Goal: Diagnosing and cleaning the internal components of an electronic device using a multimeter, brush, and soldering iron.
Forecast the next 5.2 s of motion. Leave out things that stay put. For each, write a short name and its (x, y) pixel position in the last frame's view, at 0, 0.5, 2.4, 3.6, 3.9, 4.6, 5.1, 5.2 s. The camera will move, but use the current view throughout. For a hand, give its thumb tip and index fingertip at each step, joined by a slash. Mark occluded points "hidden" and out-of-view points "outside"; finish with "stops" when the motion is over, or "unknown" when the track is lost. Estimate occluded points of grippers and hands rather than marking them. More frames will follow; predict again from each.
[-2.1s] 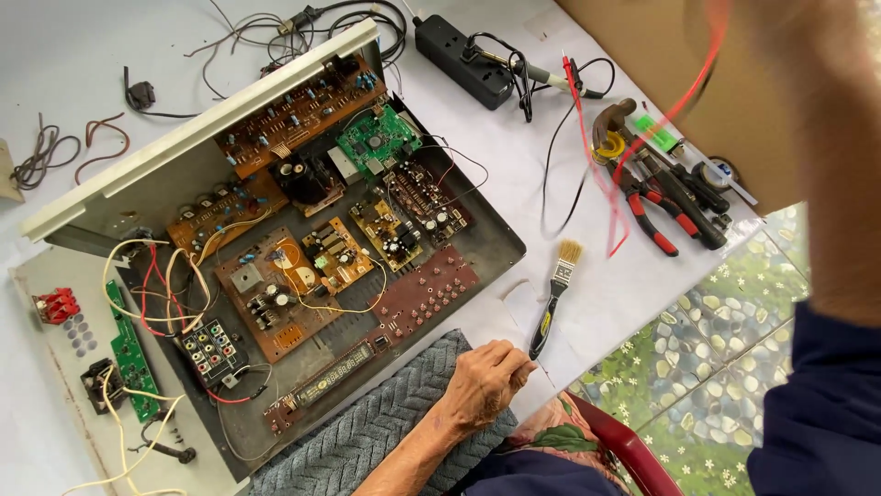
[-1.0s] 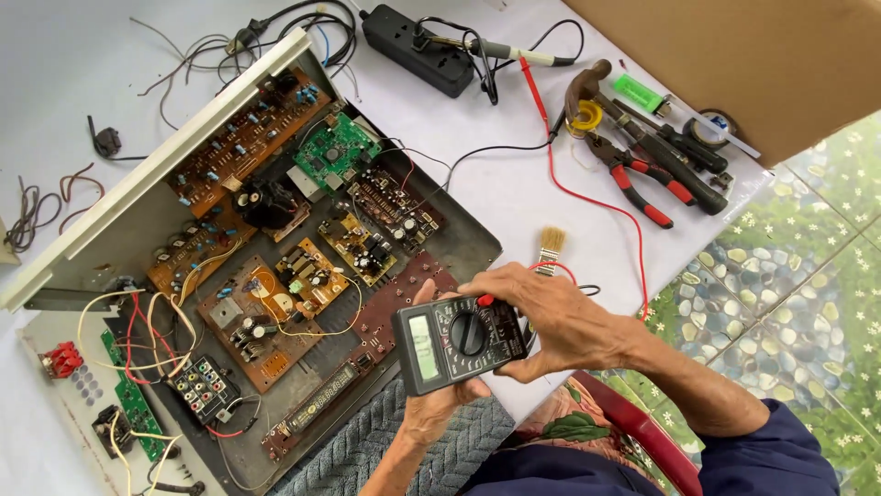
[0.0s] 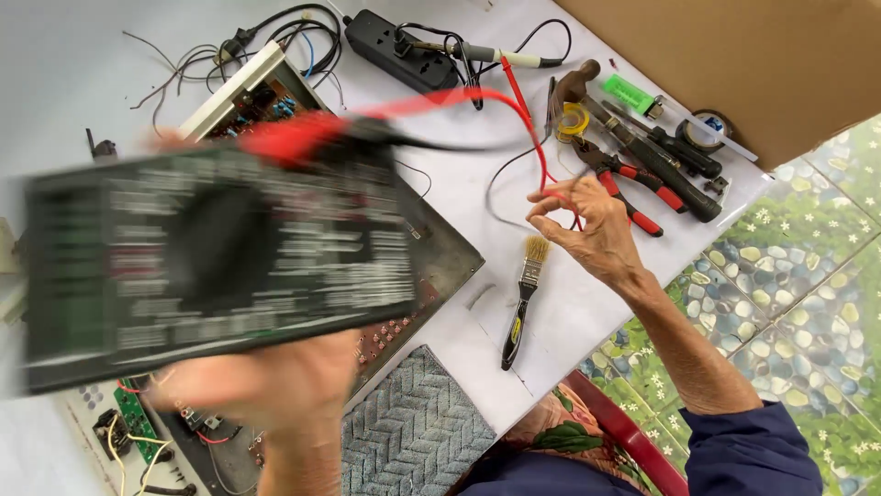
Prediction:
black digital multimeter: (220, 262) (253, 143) (486, 170) (486, 170) (479, 168) stops
red test lead with probe: (515, 90) (578, 142) (643, 53) (510, 40) (501, 44) stops
black test lead with probe: (496, 186) (567, 222) (508, 239) (588, 248) stops
left hand: (141, 423)/(84, 162) (185, 175)/(240, 95) (565, 212)/(580, 167) (647, 373)/(665, 371) (636, 374)/(653, 369) (625, 369)/(641, 369) (627, 375)/(629, 381) (616, 429)/(623, 386)
right hand: (532, 220)/(533, 217) (766, 63)/(736, 86) outside (566, 115)/(547, 123) (477, 230)/(484, 156) (618, 118)/(616, 105) (751, 100)/(755, 106) (751, 103)/(757, 113)

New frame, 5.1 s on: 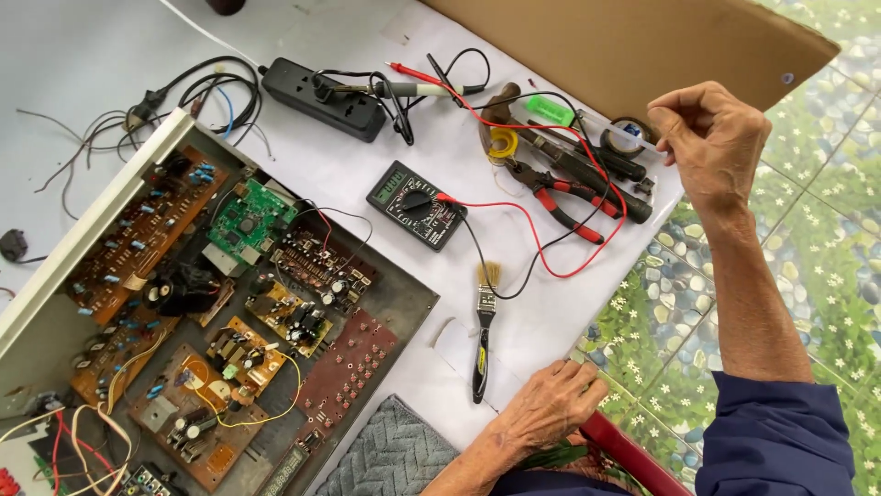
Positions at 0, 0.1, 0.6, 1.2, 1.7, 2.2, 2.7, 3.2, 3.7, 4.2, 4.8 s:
roll of black electrical tape: (625, 136) (625, 136) (625, 135) (620, 128) (437, 158) (307, 170) (267, 221) (267, 221) (267, 221) (267, 221) hidden
thin white stick: (622, 134) (620, 133) (604, 125) hidden hidden hidden hidden hidden hidden hidden hidden
left hand: (590, 381)/(592, 387) (590, 434)/(588, 392) (598, 397)/(590, 394) (585, 390)/(591, 390) (588, 390)/(596, 386) (588, 393)/(595, 391) (593, 389)/(600, 382) stops
right hand: (650, 107)/(654, 112) (651, 110)/(658, 118) (641, 153)/(636, 146) (626, 136)/(625, 129) (479, 160)/(470, 151) (351, 173)/(355, 162) (380, 237)/(380, 166) (388, 228)/(358, 165) (387, 228)/(389, 165) (382, 214)/(392, 157) (368, 216)/(369, 161)

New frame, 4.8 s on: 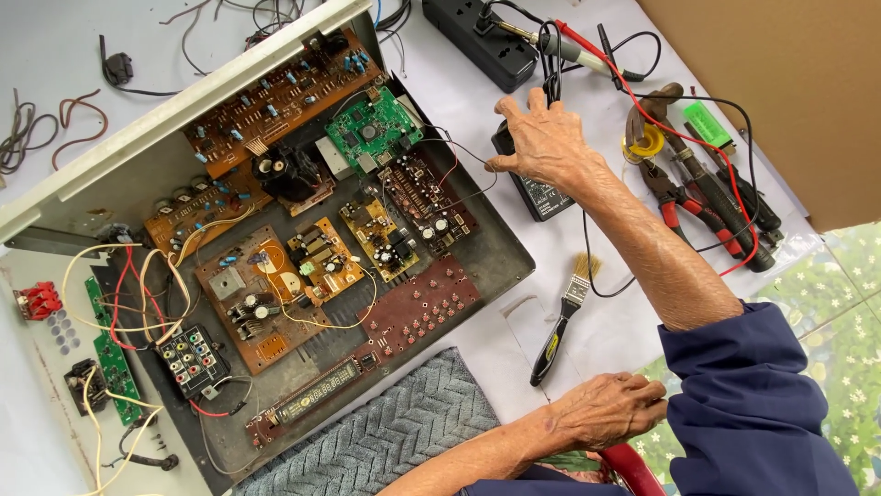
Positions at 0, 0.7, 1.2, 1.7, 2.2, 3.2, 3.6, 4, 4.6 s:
left hand: (647, 407)/(647, 413) (647, 400)/(651, 406) (692, 450)/(670, 424) (579, 389)/(569, 389) (571, 377)/(547, 373) (571, 374)/(550, 364) (575, 374)/(560, 360) (580, 363)/(568, 350) (573, 352)/(570, 347)
right hand: (483, 167)/(503, 112) (482, 171)/(507, 115) (562, 242)/(557, 226) (567, 274)/(573, 288) (479, 266)/(480, 272) (467, 264)/(467, 269) (470, 271)/(461, 269) (404, 284)/(395, 279) (406, 281)/(400, 275)

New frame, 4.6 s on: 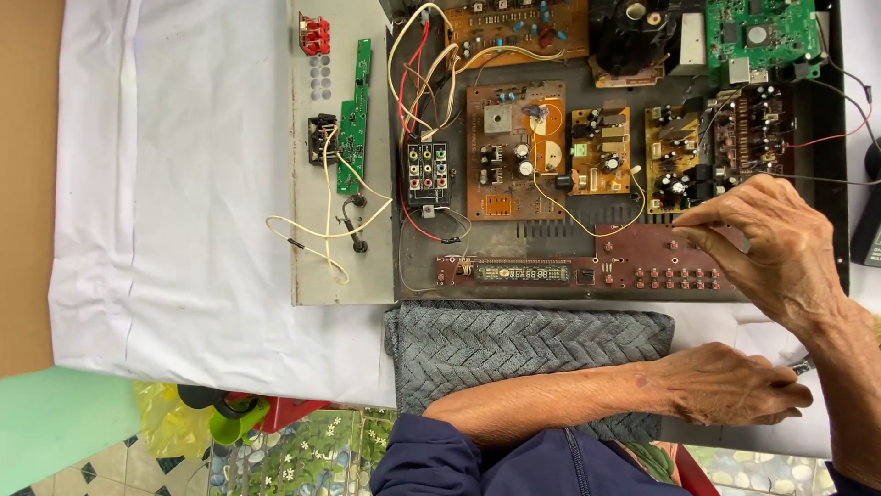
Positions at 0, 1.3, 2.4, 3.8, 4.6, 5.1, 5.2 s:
left hand: (790, 405)/(786, 397) (816, 434)/(789, 405) (820, 446)/(792, 412) (567, 288)/(564, 280) (373, 108)/(349, 94) (360, 115)/(343, 102) (360, 114)/(343, 102)
right hand: (680, 230)/(679, 221) (766, 197)/(773, 189) (803, 243)/(808, 243) (633, 351)/(616, 348) (634, 349)/(618, 342) (638, 359)/(620, 356) (644, 358)/(624, 358)

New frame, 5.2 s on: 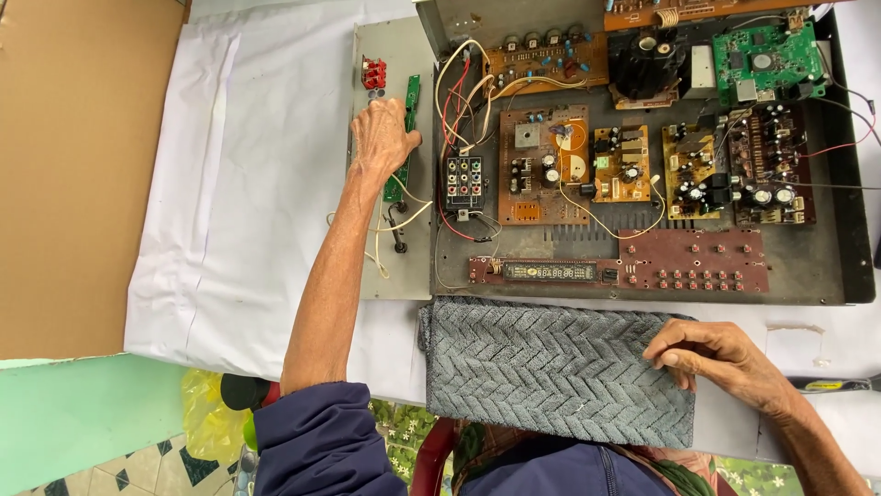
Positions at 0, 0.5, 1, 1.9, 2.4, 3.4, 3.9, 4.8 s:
cream wire loop with black splice: (372, 248) (372, 248) (372, 248) (372, 248) (372, 248) (341, 253) (335, 262) (321, 242)
left hand: (404, 138)/(391, 126) (390, 129)/(391, 111) (387, 128)/(386, 115) (407, 142)/(396, 137) (342, 219)/(344, 208) (387, 278)/(382, 272) (378, 284)/(375, 275) (348, 292)/(339, 277)
right hand: (664, 355)/(645, 356) (670, 354)/(647, 353) (669, 351)/(646, 351) (671, 349)/(650, 350) (673, 344)/(651, 341) (677, 342)/(657, 339) (677, 342)/(656, 338) (680, 336)/(659, 331)

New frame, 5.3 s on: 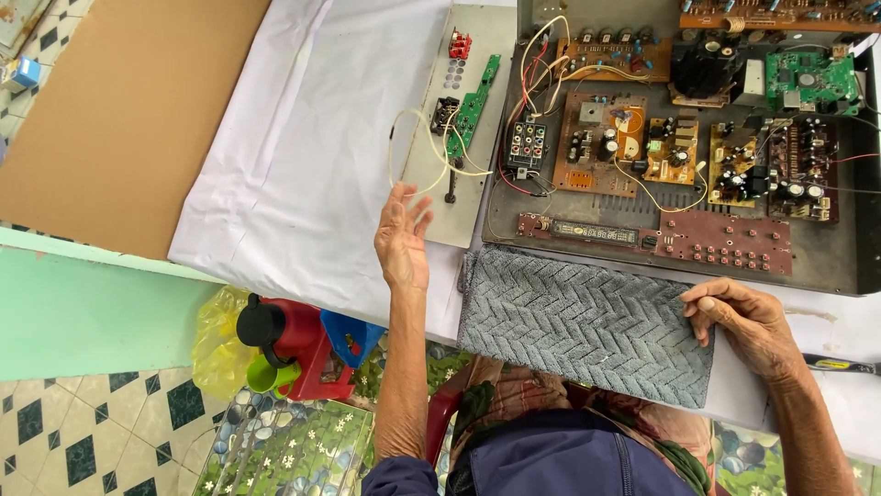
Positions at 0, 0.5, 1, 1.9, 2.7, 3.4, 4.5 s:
cream wire loop with black splice: (392, 138) (383, 119) (508, 254) (472, 263) (407, 256) (413, 237) (441, 216)
left hand: (398, 207)/(401, 187) (407, 189)/(362, 154) (480, 251)/(500, 231) (431, 233)/(439, 225) (365, 207)/(376, 201) (382, 194)/(392, 189) (454, 186)/(444, 180)
right hand: (704, 304)/(684, 299) (702, 303)/(683, 299) (704, 301)/(685, 298) (521, 287)/(511, 285) (475, 272)/(450, 268) (461, 236)/(447, 226) (461, 250)/(444, 235)

